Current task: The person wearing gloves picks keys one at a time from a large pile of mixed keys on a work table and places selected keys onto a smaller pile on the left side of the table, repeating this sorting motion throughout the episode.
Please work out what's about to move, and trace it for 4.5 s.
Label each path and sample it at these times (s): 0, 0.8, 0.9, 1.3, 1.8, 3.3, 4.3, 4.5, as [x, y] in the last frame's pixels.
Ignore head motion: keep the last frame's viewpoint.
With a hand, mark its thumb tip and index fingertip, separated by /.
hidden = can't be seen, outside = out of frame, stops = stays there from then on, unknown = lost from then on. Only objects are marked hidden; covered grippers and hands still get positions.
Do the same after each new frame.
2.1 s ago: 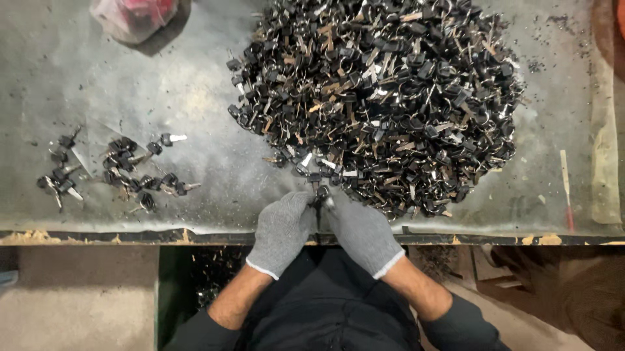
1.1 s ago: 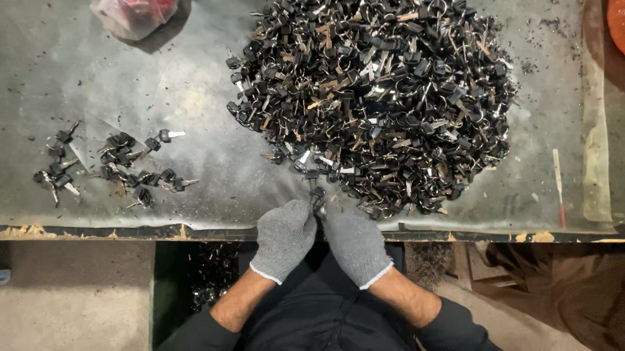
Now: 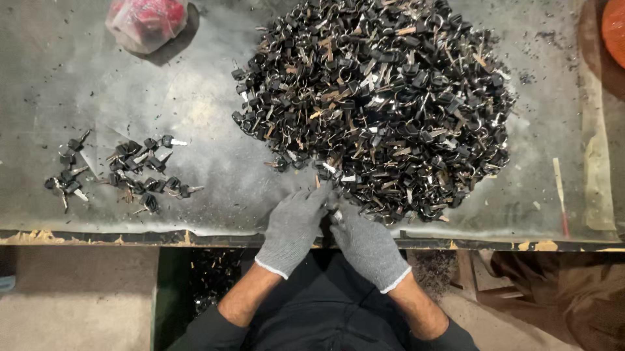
small silver metal tool: [337, 215] [322, 207] [327, 208] [322, 208] [324, 207] [313, 235] [327, 213] [324, 209]
black-headed keys on ring: [318, 184] [315, 198] [316, 198] [315, 194] [311, 200] [322, 212] hidden hidden
black-headed keys on ring: [335, 175] [335, 175] [335, 175] [335, 175] [335, 175] hidden [318, 196] [317, 195]
left hand: [319, 208]/[324, 183] [310, 214]/[309, 204] [309, 215]/[307, 199] [309, 212]/[311, 200] [306, 216]/[309, 196] [323, 208]/[340, 188] [311, 217]/[310, 205] [308, 222]/[312, 207]
right hand: [338, 234]/[344, 205] [325, 220]/[334, 197] [327, 220]/[323, 178] [327, 213]/[332, 200] [316, 218]/[321, 201] [317, 247]/[328, 236] [328, 223]/[335, 198] [331, 215]/[341, 200]

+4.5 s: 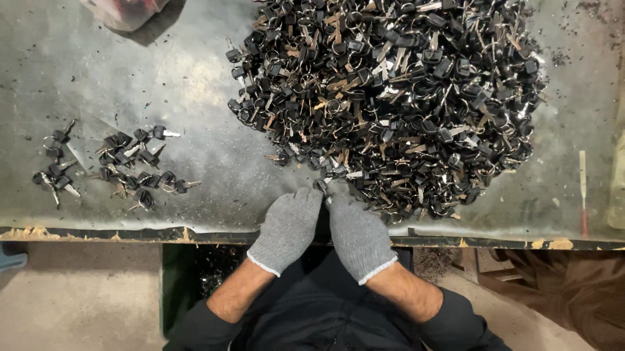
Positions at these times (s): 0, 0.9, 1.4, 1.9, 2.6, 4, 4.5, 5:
black-headed keys on ring: [321, 187] [331, 187] [326, 192] [326, 198] [321, 190] [160, 150] stops
black-headed keys on ring: hidden [332, 171] [332, 171] [332, 171] [332, 171] [324, 203] [321, 193] [326, 193]
right hand: [335, 206]/[346, 191] [338, 205]/[344, 190] [340, 211]/[347, 179] [334, 215]/[343, 182] [333, 205]/[342, 182] [335, 210]/[338, 196] [321, 212]/[334, 202] [341, 213]/[342, 202]

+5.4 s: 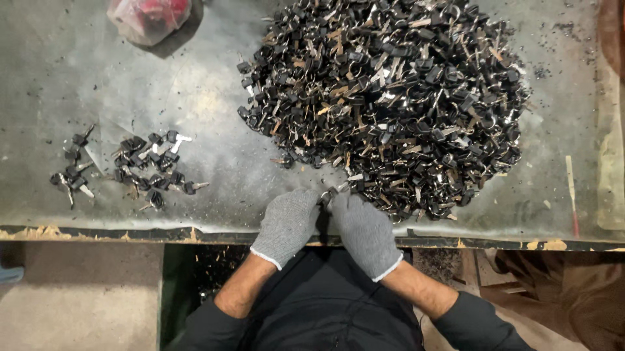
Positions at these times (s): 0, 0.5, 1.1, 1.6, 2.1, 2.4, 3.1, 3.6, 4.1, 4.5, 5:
small silver metal tool: [333, 204] [335, 205] [330, 203] [329, 203] [335, 203] [333, 203] [339, 209] [332, 205] [326, 222] [338, 209] [330, 202]
left hand: [316, 209]/[314, 204] [317, 210]/[313, 203] [316, 211]/[315, 203] [316, 210]/[318, 201] [317, 209]/[318, 199] [311, 207]/[315, 184] [313, 210]/[310, 208] [316, 215]/[313, 214] [311, 201]/[329, 181] [312, 204]/[306, 197] [308, 209]/[313, 196]
right hand: [335, 207]/[346, 205] [334, 214]/[341, 210] [331, 212]/[342, 204] [339, 214]/[341, 206] [333, 215]/[342, 205] [336, 217]/[343, 204] [340, 224]/[348, 202] [339, 214]/[342, 183] [327, 236]/[331, 206] [335, 221]/[353, 219] [327, 216]/[337, 210]

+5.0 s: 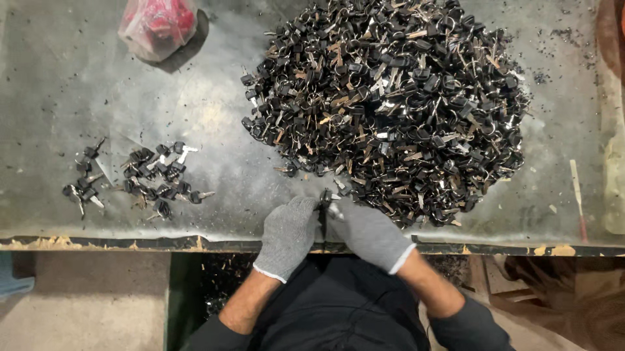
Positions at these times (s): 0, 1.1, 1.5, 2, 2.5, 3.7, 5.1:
small silver metal tool: [334, 209] [337, 216] [328, 219] [338, 215] [342, 205] [352, 217] [339, 207]
black-headed keys on ring: [326, 199] [333, 208] [327, 205] [329, 208] [330, 201] [201, 194] [201, 194]
black-headed keys on ring: [344, 189] [344, 189] [344, 189] [344, 189] [344, 189] hidden [330, 194]
left hand: [312, 216]/[316, 203] [316, 217]/[313, 211] [317, 226]/[316, 222] [320, 223]/[317, 221] [320, 218]/[317, 214] [340, 197]/[342, 184] [320, 215]/[326, 198]
right hand: [331, 223]/[341, 217] [342, 229]/[347, 214] [336, 224]/[347, 217] [339, 225]/[345, 203] [342, 217]/[352, 212] [352, 231]/[361, 211] [342, 222]/[349, 191]

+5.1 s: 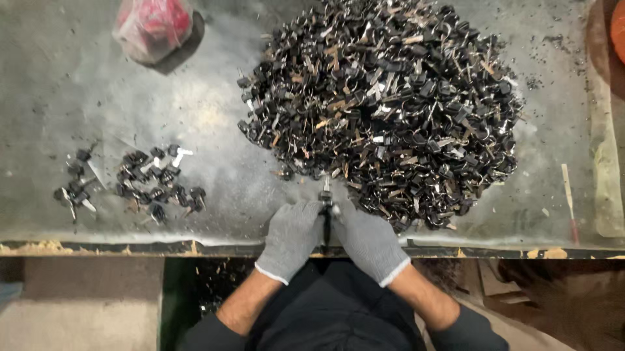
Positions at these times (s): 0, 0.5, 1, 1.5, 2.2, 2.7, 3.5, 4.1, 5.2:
small silver metal tool: [335, 210] [341, 206] [330, 220] [337, 215] [331, 217] [328, 211] [336, 207] [332, 210] [332, 223]
left hand: [316, 218]/[322, 201] [316, 220]/[315, 199] [320, 229]/[319, 225] [323, 225]/[311, 229] [314, 215]/[310, 204] [314, 216]/[315, 208] [312, 216]/[316, 199] [315, 216]/[316, 194] [315, 221]/[311, 218]
right hand: [338, 225]/[345, 194] [335, 215]/[344, 202] [338, 224]/[346, 219] [336, 227]/[341, 220] [331, 229]/[341, 220] [334, 220]/[343, 201] [334, 221]/[346, 201] [335, 225]/[347, 186] [343, 234]/[347, 225]

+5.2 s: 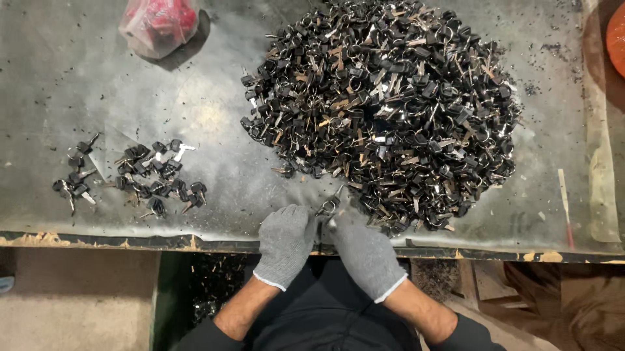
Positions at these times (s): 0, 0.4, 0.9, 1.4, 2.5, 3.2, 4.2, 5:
small silver metal tool: [331, 223] [332, 215] [332, 214] [321, 232] [330, 216] [330, 212] [328, 210] [336, 215]
black-headed keys on ring: [329, 206] [329, 205] [182, 192] stops
black-headed keys on ring: [286, 171] [286, 171] [286, 171] [303, 191] [327, 202] [328, 201] [324, 199] [327, 210]
left hand: [314, 221]/[310, 217] [316, 222]/[312, 222] [286, 183]/[267, 166] [301, 201]/[294, 183] [310, 219]/[319, 194] [313, 218]/[317, 208] [313, 218]/[317, 206] [314, 219]/[310, 215]
right hand: [341, 235]/[345, 225] [332, 225]/[347, 192] [334, 228]/[340, 219] [327, 244]/[333, 232] [330, 231]/[340, 212] [336, 221]/[343, 194] [334, 217]/[344, 208] [338, 228]/[341, 216]

